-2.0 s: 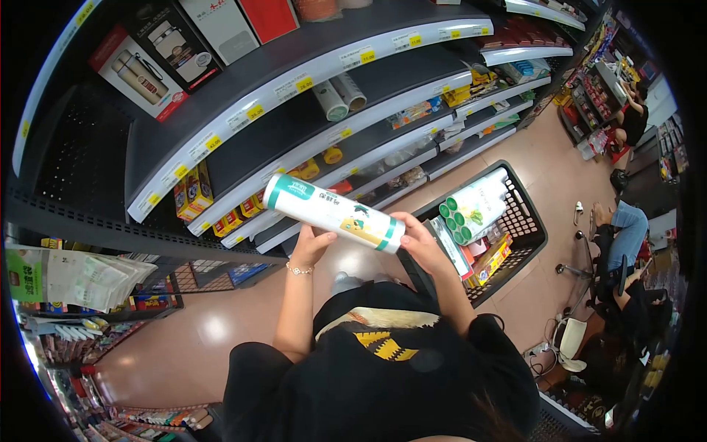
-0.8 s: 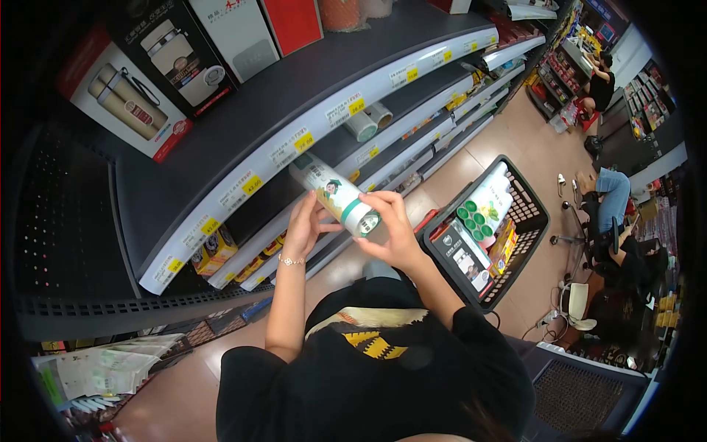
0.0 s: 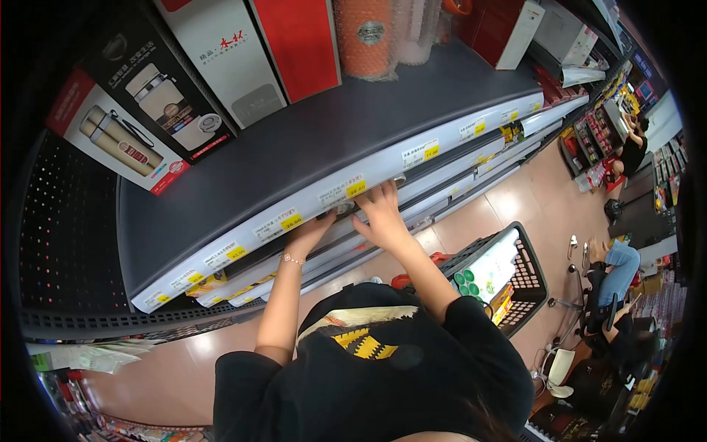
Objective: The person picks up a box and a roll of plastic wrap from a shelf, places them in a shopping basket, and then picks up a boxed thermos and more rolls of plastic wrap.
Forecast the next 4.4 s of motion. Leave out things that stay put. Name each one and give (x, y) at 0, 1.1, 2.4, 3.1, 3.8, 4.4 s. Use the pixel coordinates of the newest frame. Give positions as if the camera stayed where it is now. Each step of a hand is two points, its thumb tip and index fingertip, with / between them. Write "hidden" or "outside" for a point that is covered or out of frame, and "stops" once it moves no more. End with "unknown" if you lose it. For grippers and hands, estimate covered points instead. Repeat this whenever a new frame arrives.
white and teal plastic wrap roll: (345, 207) (358, 202) (347, 204) (348, 208) (355, 202) (357, 203)
left hand: (337, 214)/(323, 197) (356, 207)/(332, 190) (331, 262)/(329, 240) (328, 211)/(360, 196) (338, 211)/(360, 187) (347, 219)/(363, 191)
right hand: (356, 218)/(356, 194) (396, 196)/(391, 179) (442, 313)/(438, 305) (417, 341)/(411, 333) (372, 227)/(372, 193) (375, 227)/(369, 195)

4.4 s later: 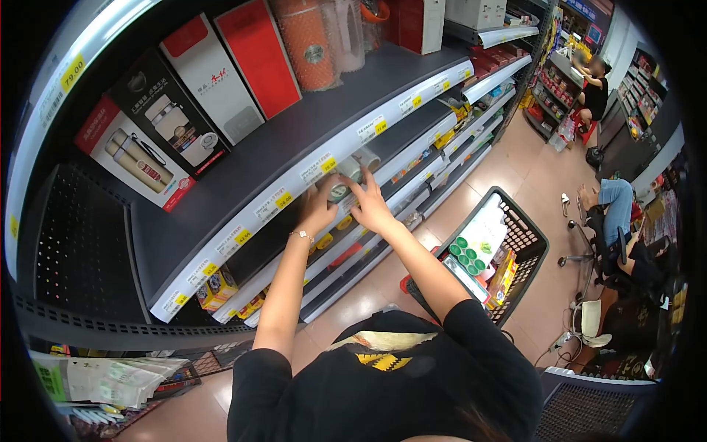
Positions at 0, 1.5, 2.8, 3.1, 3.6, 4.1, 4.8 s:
left hand: (331, 204)/(338, 178) (431, 299)/(435, 296) (460, 309)/(462, 289) (460, 308)/(462, 289) (458, 311)/(463, 288) (458, 310)/(464, 288) (477, 303)/(474, 287)
right hand: (357, 206)/(344, 178) (472, 329)/(470, 321) (498, 288)/(506, 286) (500, 283)/(508, 282) (502, 281)/(502, 283) (502, 278)/(511, 278) (509, 262)/(509, 271)

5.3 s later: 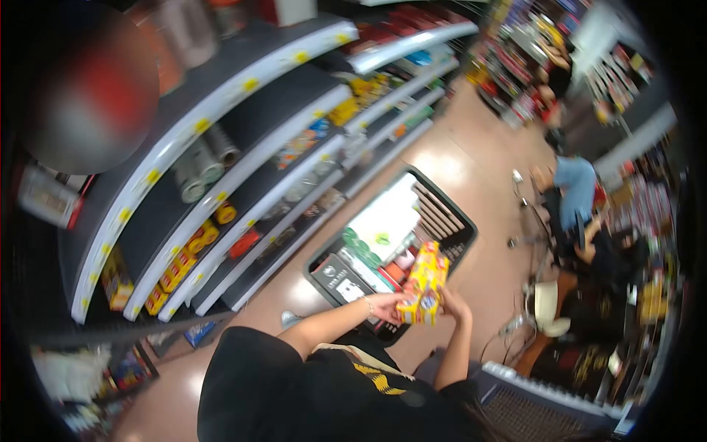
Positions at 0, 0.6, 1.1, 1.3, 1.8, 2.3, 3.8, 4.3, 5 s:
pair of long yellow boxes: (424, 284) (351, 257) (170, 300) (143, 312) (112, 307) (110, 299) (110, 285) stops
left hand: (412, 296)/(414, 307) (323, 321)/(326, 296) (179, 350)/(172, 333) (145, 346)/(143, 333) (115, 327)/(106, 315) (118, 314)/(108, 304) (193, 295)/(184, 280) (277, 301)/(280, 300) (350, 256)/(333, 232)
right hand: (440, 284)/(437, 296) (361, 305)/(358, 284) (188, 322)/(186, 308) (160, 340)/(147, 305) (126, 320)/(112, 293) (114, 299)/(112, 283) (310, 312)/(313, 305) (374, 277)/(377, 272) (378, 250)/(378, 253)

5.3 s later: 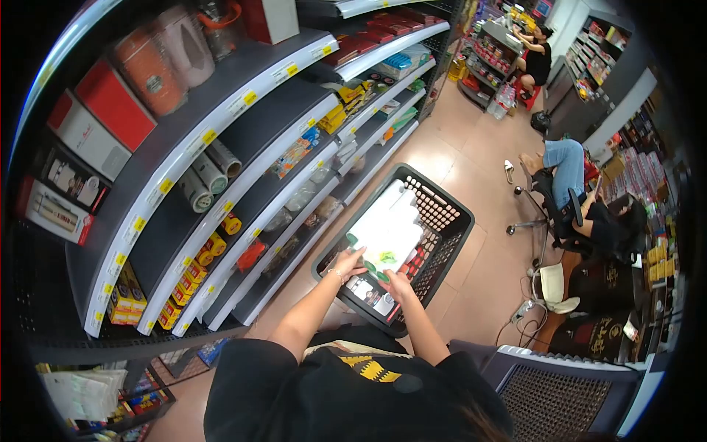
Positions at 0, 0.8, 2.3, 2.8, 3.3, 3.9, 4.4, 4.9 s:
bunch of white rolls with green ends: (387, 232) (317, 226) (288, 116) (300, 100) (304, 101) (299, 98) (293, 99) (293, 99)
left hand: (365, 250)/(361, 249) (310, 289)/(302, 267) (285, 152)/(272, 130) (284, 133)/(283, 109) (283, 116)/(278, 107) (290, 113)/(281, 104) (326, 194)/(333, 185) (350, 247)/(351, 235)
right hand: (384, 270)/(383, 267) (346, 283)/(349, 264) (282, 157)/(299, 130) (286, 136)/(300, 108) (290, 138)/(299, 113) (287, 142)/(296, 116) (353, 212)/(353, 202) (379, 257)/(385, 259)

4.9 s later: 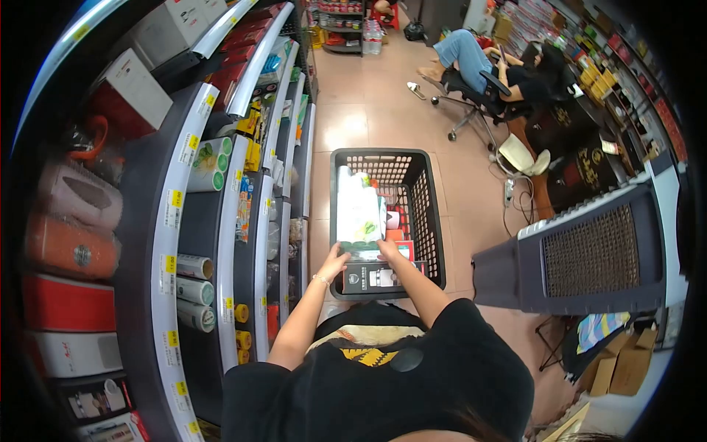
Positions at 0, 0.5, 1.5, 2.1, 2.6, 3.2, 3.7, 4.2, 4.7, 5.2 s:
bunch of white rolls with green ends: (358, 212) (355, 209) (297, 181) (223, 175) (218, 155) (215, 159) (203, 162) stops
left hand: (350, 254)/(341, 242) (341, 260)/(342, 255) (316, 228)/(311, 214) (218, 191)/(226, 187) (219, 181)/(194, 184) (209, 177)/(201, 179) (269, 211)/(270, 205) (356, 269)/(343, 258) (358, 279)/(334, 267) (353, 263)/(351, 273)
right hand: (376, 242)/(381, 240) (368, 229)/(372, 231) (353, 203)/(344, 193) (249, 231)/(242, 190) (225, 200)/(222, 164) (215, 196)/(213, 162) (364, 209)/(357, 203) (422, 258)/(422, 251) (416, 294)/(417, 257) (415, 291)/(415, 259)

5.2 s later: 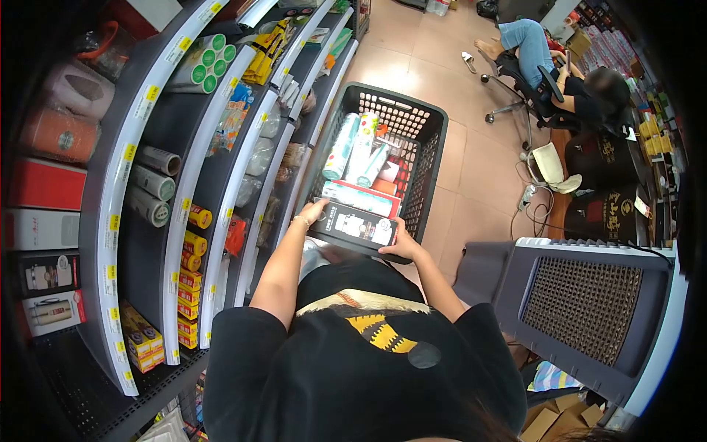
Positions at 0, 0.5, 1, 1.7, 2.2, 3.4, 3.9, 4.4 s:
black thermos box with orange top: (357, 225) (358, 222) (360, 211) (339, 201) (223, 280) hidden (39, 330) (38, 314)
left hand: (327, 199)/(324, 210) (336, 191)/(338, 200) (343, 195)/(325, 180) (327, 182)/(282, 164) (260, 272)/(214, 287) (107, 372)/(78, 363) (92, 348)/(74, 337) (91, 340)/(75, 331)
right hand: (381, 252)/(394, 218) (382, 249)/(400, 218) (381, 235)/(392, 220) (367, 233)/(379, 191) (291, 282)/(270, 229) (95, 355)/(58, 334) (82, 335)/(51, 308) (81, 319)/(53, 291)

